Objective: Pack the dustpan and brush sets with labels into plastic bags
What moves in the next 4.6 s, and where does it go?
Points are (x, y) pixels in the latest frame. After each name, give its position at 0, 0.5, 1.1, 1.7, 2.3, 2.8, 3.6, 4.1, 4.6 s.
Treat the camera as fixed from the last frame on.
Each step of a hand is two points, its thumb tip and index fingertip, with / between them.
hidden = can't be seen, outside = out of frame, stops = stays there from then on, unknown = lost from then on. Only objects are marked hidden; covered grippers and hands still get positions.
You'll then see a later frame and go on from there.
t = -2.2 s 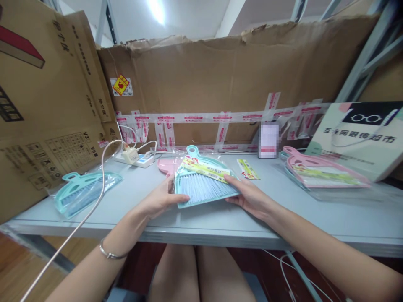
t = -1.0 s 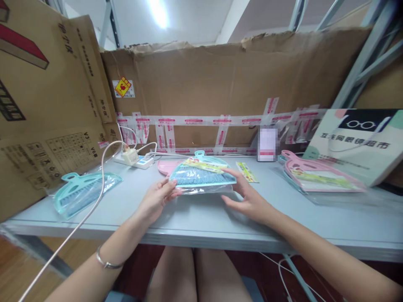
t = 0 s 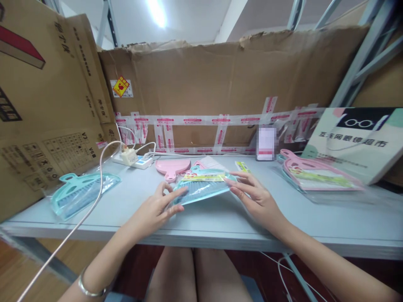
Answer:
teal dustpan and brush set with label: (203, 184) (204, 178) (204, 153) (205, 160) (202, 159) (291, 137) (325, 168) stops
pink dustpan: (173, 167) (173, 167) (173, 167) (173, 167) (173, 167) (173, 167) (173, 167) (175, 166) (166, 153)
clear plastic bag: (203, 186) (204, 180) (203, 154) (205, 162) (202, 161) (291, 139) (325, 170) stops
left hand: (181, 205)/(186, 188) (185, 188)/(190, 187) (191, 167)/(191, 161) (192, 173)/(192, 166) (189, 172)/(188, 167) (184, 154)/(183, 156) (178, 155)/(176, 153) (174, 175)/(169, 172) (153, 145)/(153, 141)
right hand: (233, 188)/(224, 180) (240, 187)/(235, 187) (222, 159)/(220, 153) (214, 172)/(212, 164) (215, 170)/(212, 162) (307, 142)/(317, 142) (339, 172)/(352, 170) (362, 164)/(383, 155) (264, 132)/(268, 124)

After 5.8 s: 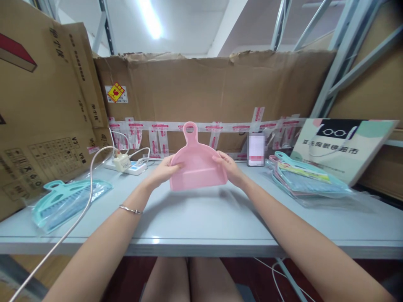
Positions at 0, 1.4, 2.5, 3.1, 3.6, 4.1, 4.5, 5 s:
pink dustpan: (197, 165) (183, 172) (198, 180) (197, 181) (194, 179) (193, 180) (194, 180) (183, 166)
pink brush with white bristles: hidden (213, 165) (198, 180) (197, 180) (194, 179) (193, 178) (194, 179) (183, 164)
yellow-green paper label: (238, 176) (238, 176) (238, 176) (238, 176) (238, 176) (237, 178) (235, 172) (195, 167)
left hand: (186, 163)/(186, 160) (179, 170)/(184, 158) (196, 169)/(197, 169) (195, 169)/(196, 170) (193, 168)/(193, 169) (193, 168)/(193, 169) (192, 168)/(193, 169) (181, 156)/(179, 158)
right hand: (214, 155)/(213, 161) (223, 148)/(227, 158) (201, 157)/(198, 164) (200, 159)/(201, 168) (225, 154)/(227, 158) (231, 177)/(239, 175) (228, 170)/(230, 162) (198, 168)/(195, 165)

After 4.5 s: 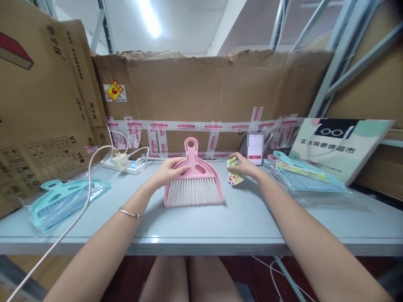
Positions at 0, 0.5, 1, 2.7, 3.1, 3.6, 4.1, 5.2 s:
pink dustpan: (193, 179) (182, 165) (190, 161) (194, 163) (214, 147) (213, 148) (199, 167) (203, 158)
pink brush with white bristles: (193, 178) (182, 164) (189, 160) (192, 161) (213, 145) (212, 146) (198, 166) (202, 158)
yellow-green paper label: (234, 171) (194, 165) (200, 164) (201, 159) (223, 145) (224, 146) (207, 164) (206, 164)
clear plastic bag: hidden hidden hidden hidden (163, 158) (173, 176) (171, 164) (186, 147)
left hand: (191, 167)/(192, 168) (180, 155)/(179, 157) (193, 166)/(186, 156) unknown
right hand: (227, 169)/(229, 161) (197, 167)/(194, 164) (195, 164)/(195, 160) (198, 163)/(198, 158) (217, 150)/(219, 145) (217, 151)/(219, 146) (206, 167)/(204, 162) (202, 166)/(204, 158)

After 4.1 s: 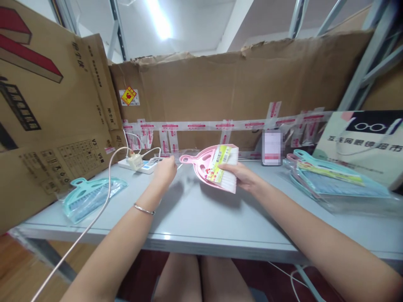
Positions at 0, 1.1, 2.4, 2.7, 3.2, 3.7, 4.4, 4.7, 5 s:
pink dustpan: (211, 166) (215, 158) (208, 162) (207, 164) (209, 164) (207, 164) (205, 156) (206, 155) (208, 156)
pink brush with white bristles: (210, 165) (214, 157) (207, 161) (206, 162) (208, 162) (207, 162) (205, 154) (206, 154) (208, 155)
yellow-green paper label: (219, 164) (217, 164) (209, 164) (209, 168) (210, 168) (209, 166) (205, 156) stops
clear plastic bag: (183, 164) (197, 146) (204, 154) (207, 163) (209, 165) (208, 169) (205, 160) stops
left hand: (172, 164)/(173, 164) (203, 167)/(202, 166) (198, 168)/(197, 163) (198, 165)/(196, 168) (205, 178)/(202, 165) (200, 172)/(198, 171) (189, 163)/(187, 163) (189, 162)/(187, 163) (188, 159)/(186, 156)
right hand: (218, 167)/(216, 161) (214, 166)/(216, 158) (226, 152)/(221, 156) (221, 157)/(221, 163) (225, 156)/(225, 165) (220, 169)/(219, 169) (218, 167)/(217, 150) (219, 170)/(223, 142) (219, 168)/(220, 160)

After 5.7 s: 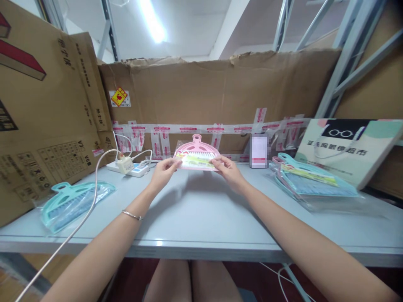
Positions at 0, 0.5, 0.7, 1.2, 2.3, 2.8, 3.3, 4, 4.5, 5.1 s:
pink dustpan: (196, 156) (195, 157) (194, 163) (194, 169) (190, 164) (194, 169) (191, 170) (179, 182) (192, 175) (166, 159)
pink brush with white bristles: (196, 154) (195, 154) (193, 160) (193, 166) (189, 161) (192, 166) (190, 168) (180, 178) (188, 178) hidden
yellow-green paper label: (196, 161) (194, 167) (194, 172) (195, 178) (196, 172) (203, 170) (205, 177) (236, 178) (240, 175) (240, 175)
clear plastic bag: (196, 158) (195, 161) (194, 165) (194, 171) (183, 164) (91, 151) (77, 179) stops
left hand: (182, 162)/(182, 164) (186, 175)/(185, 169) (184, 179)/(186, 173) (185, 183)/(187, 175) (164, 153)/(174, 157) (95, 143)/(97, 147) (171, 154)/(169, 156) (165, 152)/(165, 155) (182, 160)/(185, 152) (162, 152)/(153, 146)
right hand: (211, 161)/(210, 162) (211, 168)/(210, 159) (209, 175)/(208, 164) (209, 180)/(205, 165) (204, 167)/(204, 167) (208, 166)/(207, 164) (209, 168)/(206, 168) (224, 154)/(226, 152) (190, 171)/(193, 168) (209, 157)/(211, 156)

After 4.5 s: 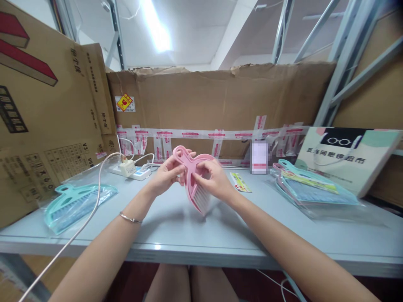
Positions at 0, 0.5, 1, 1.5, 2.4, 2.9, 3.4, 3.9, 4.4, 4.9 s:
teal dustpan and brush set with label: (314, 186) (314, 186) (314, 186) (314, 186) (318, 185) (202, 166) (194, 164) (200, 175) (208, 173) (207, 173)
pink dustpan: (199, 179) (178, 164) (176, 178) (179, 180) stops
pink brush with white bristles: (196, 181) hidden (203, 182) (206, 182) (211, 186) (211, 186) (211, 186) hidden hidden hidden
clear plastic bag: (314, 188) (314, 188) (314, 188) (314, 188) (320, 187) (203, 167) (196, 164) (199, 172) (94, 139) (95, 163)
left hand: (185, 165)/(187, 157) (166, 156)/(158, 150) (169, 181)/(161, 183) (164, 194)/(169, 196) (169, 177)/(175, 176) (191, 167)/(194, 171) (183, 166)/(177, 163) (179, 165)/(179, 171) (97, 150)/(84, 147) (199, 166)/(198, 170)
right hand: (193, 175)/(196, 173) (211, 162)/(213, 161) (211, 183)/(211, 184) (212, 185)/(204, 187) (282, 169)/(281, 172) (204, 179)/(194, 168) (214, 165)/(216, 165) (210, 172)/(216, 171) (217, 168)/(222, 167) (215, 165)/(217, 166)

